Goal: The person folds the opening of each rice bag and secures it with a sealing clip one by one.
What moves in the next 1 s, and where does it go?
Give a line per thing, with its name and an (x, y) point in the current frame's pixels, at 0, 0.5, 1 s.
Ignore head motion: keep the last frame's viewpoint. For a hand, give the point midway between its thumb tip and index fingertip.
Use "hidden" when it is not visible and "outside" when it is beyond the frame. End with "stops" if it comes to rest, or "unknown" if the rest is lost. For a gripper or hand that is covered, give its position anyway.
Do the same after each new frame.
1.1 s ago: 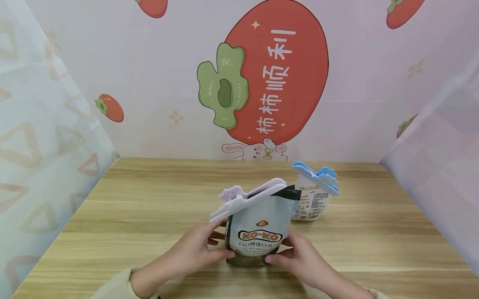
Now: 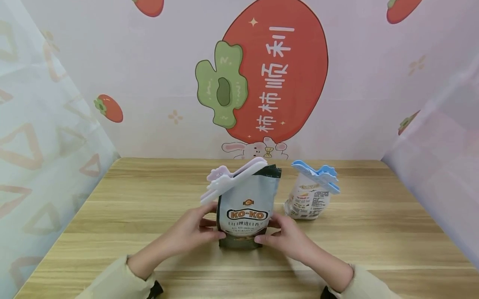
KO-KO rice bag with lilac clip: (246, 208) (241, 198) (237, 190)
left hand: (227, 222) (223, 214) (221, 207)
right hand: (254, 226) (250, 216) (247, 208)

